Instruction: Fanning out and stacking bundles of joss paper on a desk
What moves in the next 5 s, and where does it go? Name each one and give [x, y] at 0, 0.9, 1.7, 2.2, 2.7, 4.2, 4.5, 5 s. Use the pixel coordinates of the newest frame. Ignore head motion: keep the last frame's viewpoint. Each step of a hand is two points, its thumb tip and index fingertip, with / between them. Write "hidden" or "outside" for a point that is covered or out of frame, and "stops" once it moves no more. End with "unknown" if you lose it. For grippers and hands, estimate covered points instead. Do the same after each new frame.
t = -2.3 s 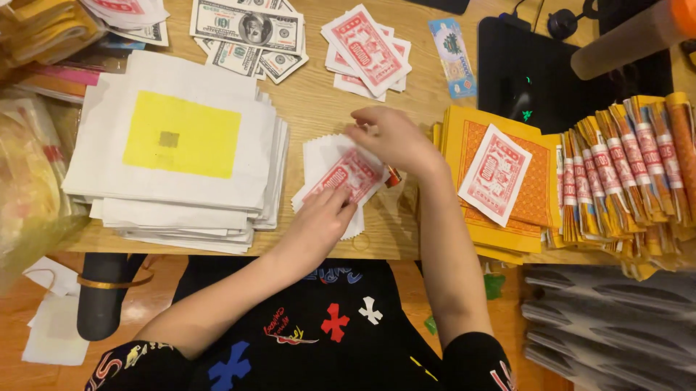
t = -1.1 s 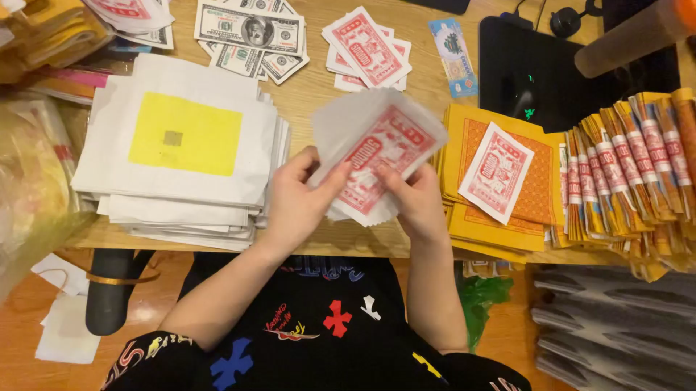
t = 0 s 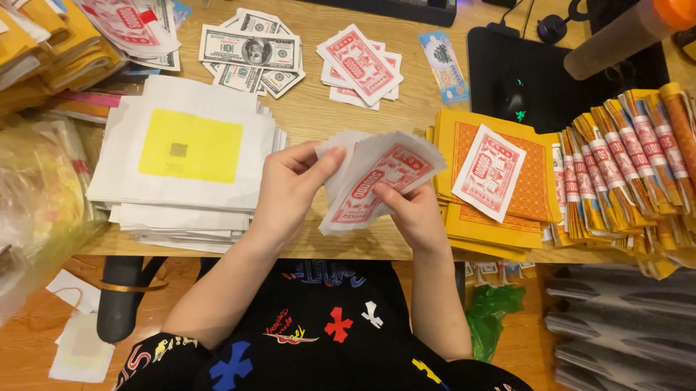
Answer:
loose stack of red-printed white joss notes: [380, 180] [380, 203] [315, 148] [355, 183] [360, 192] [362, 66] stops
left hand: [343, 153]/[346, 142] [364, 221]/[372, 205] [297, 155]/[294, 172] [333, 169]/[335, 166] [322, 158]/[333, 165] [321, 172]/[323, 162] [332, 182]/[336, 174] [335, 187]/[340, 178]
right hand: [372, 189]/[373, 174] [381, 190]/[387, 119] [405, 37]/[413, 40] [355, 178]/[355, 170] [359, 186]/[358, 181] [421, 63]/[430, 59] [486, 120]/[491, 123] [494, 158]/[499, 141]

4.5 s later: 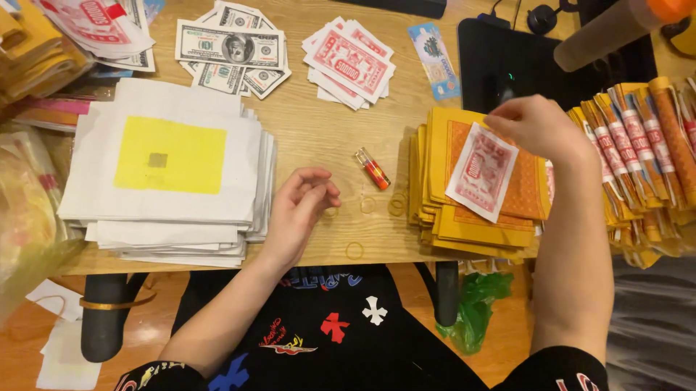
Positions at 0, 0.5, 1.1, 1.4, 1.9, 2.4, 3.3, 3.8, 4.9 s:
joss note bundle with red band: [482, 172] [502, 176] [494, 187] [502, 190] [475, 155] [295, 183] [322, 204] [335, 226] [335, 202]
small red lighter: [373, 171] [373, 171] [373, 171] [373, 171] [372, 170] [370, 170] [324, 202] [321, 250] hidden
left hand: [324, 188]/[328, 180] [328, 193]/[333, 183] [360, 208]/[369, 198] [441, 220]/[462, 205] [368, 149]/[384, 136] [277, 132]/[312, 112] [324, 168]/[354, 179] [318, 180]/[359, 171] [302, 163]/[342, 155]
right hand: [482, 119]/[485, 122] [489, 158]/[493, 140] [496, 151]/[493, 143] [489, 149]/[484, 144] [461, 141]/[473, 116] [371, 153]/[373, 143] [322, 200]/[315, 177] [331, 236]/[322, 227] [340, 218]/[329, 214]

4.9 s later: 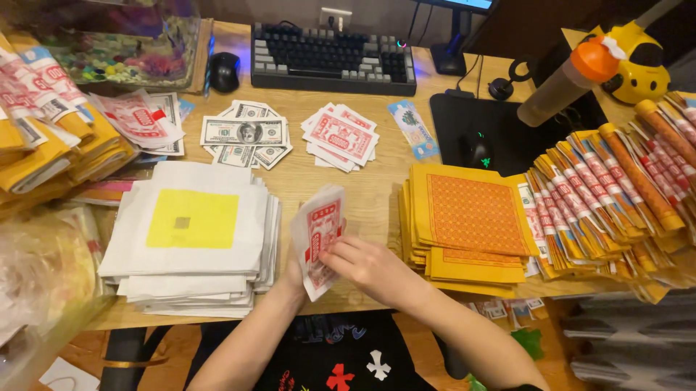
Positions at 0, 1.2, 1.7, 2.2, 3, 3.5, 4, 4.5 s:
joss note bundle with red band: [320, 239] [313, 236] [311, 223] [320, 226] [323, 259] [321, 219] [318, 239] [313, 229]
small red lighter: hidden hidden [308, 232] [315, 249] [313, 286] [314, 240] hidden hidden
left hand: [302, 219]/[337, 210] [294, 214]/[334, 214] [285, 201]/[330, 192] [280, 210]/[324, 174] [311, 217]/[341, 226] [273, 220]/[314, 188] [302, 207]/[338, 219] [278, 214]/[322, 180]
right hand: [332, 260]/[323, 258] [317, 265]/[308, 253] [309, 241]/[315, 224] [320, 256]/[322, 250] [319, 282]/[313, 272] [310, 256]/[318, 243] [320, 262]/[311, 265] [309, 258]/[312, 249]

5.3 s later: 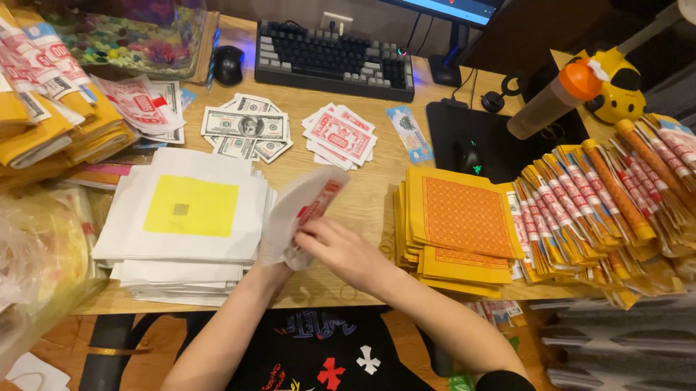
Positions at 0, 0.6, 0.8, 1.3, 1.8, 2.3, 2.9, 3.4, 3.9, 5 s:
joss note bundle with red band: [302, 217] [287, 204] [278, 212] [295, 210] [299, 218] [296, 223] [321, 184] [289, 169] [353, 193] [372, 196]
small red lighter: hidden [290, 222] [293, 219] [301, 213] [298, 231] [307, 217] [319, 201] [351, 215] hidden hidden
left hand: [290, 189]/[318, 208] [245, 194]/[305, 187] [251, 206]/[293, 203] [256, 205]/[295, 195] [273, 211]/[309, 188] [265, 210]/[303, 167] [287, 203]/[319, 177] [284, 191]/[275, 172] [343, 212]/[340, 196] [310, 192]/[316, 185]
right hand: [308, 243]/[297, 237] [291, 226]/[295, 212] [290, 238]/[286, 226] [300, 223]/[306, 210] [300, 239]/[308, 232] [310, 243]/[305, 234] [313, 211]/[322, 193] [345, 218]/[349, 205] [371, 209]/[375, 184] [387, 209]/[390, 187]

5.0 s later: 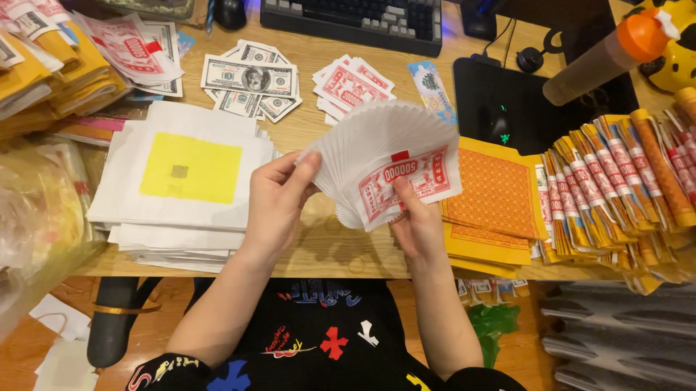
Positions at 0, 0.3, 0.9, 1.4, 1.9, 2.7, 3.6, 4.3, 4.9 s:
joss note bundle with red band: [387, 164] [388, 170] [380, 215] [376, 241] [309, 169] [348, 157] [364, 165] [369, 201] [377, 229]
left hand: [318, 158]/[326, 149] [317, 165]/[311, 141] [351, 217]/[359, 205] [350, 243]/[360, 230] [281, 179]/[279, 167] [317, 183]/[306, 169] [304, 157]/[306, 152] [344, 213]/[351, 191] [354, 228]/[359, 216]
right hand: [403, 179]/[408, 153] [402, 185]/[407, 159] [532, 189]/[463, 128] [355, 234]/[353, 163] [403, 78]/[404, 71] [351, 186]/[359, 158] [365, 187]/[372, 164] [373, 203]/[371, 180] [344, 201]/[342, 126]

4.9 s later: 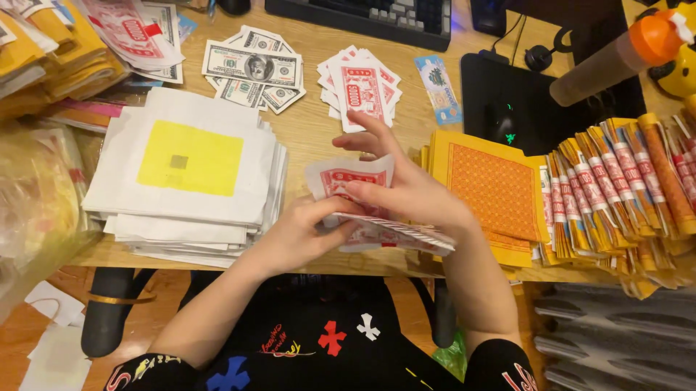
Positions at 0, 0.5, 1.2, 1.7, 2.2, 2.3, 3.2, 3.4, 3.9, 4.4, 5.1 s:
joss note bundle with red band: [383, 226] [278, 129] [348, 135] [370, 155] [368, 161] [369, 163] [377, 217] [367, 231] [275, 142] [268, 136] [361, 174]
left hand: [358, 224]/[365, 212] [265, 156]/[256, 144] [320, 156]/[311, 143] [304, 145]/[309, 149] [309, 146]/[310, 145] [309, 144]/[311, 140] [348, 225]/[356, 205] [335, 230]/[348, 208] [269, 160]/[263, 150] [262, 153]/[259, 146] [314, 150]/[316, 145]
right hand: [349, 196]/[350, 118] [429, 73]/[436, 72] [348, 157]/[356, 134] [368, 171]/[376, 147] [367, 177]/[378, 151] [363, 177]/[371, 153] [363, 187]/[366, 104] [351, 186]/[343, 150] [420, 80]/[429, 75] [397, 81]/[414, 85] [357, 173]/[360, 172]

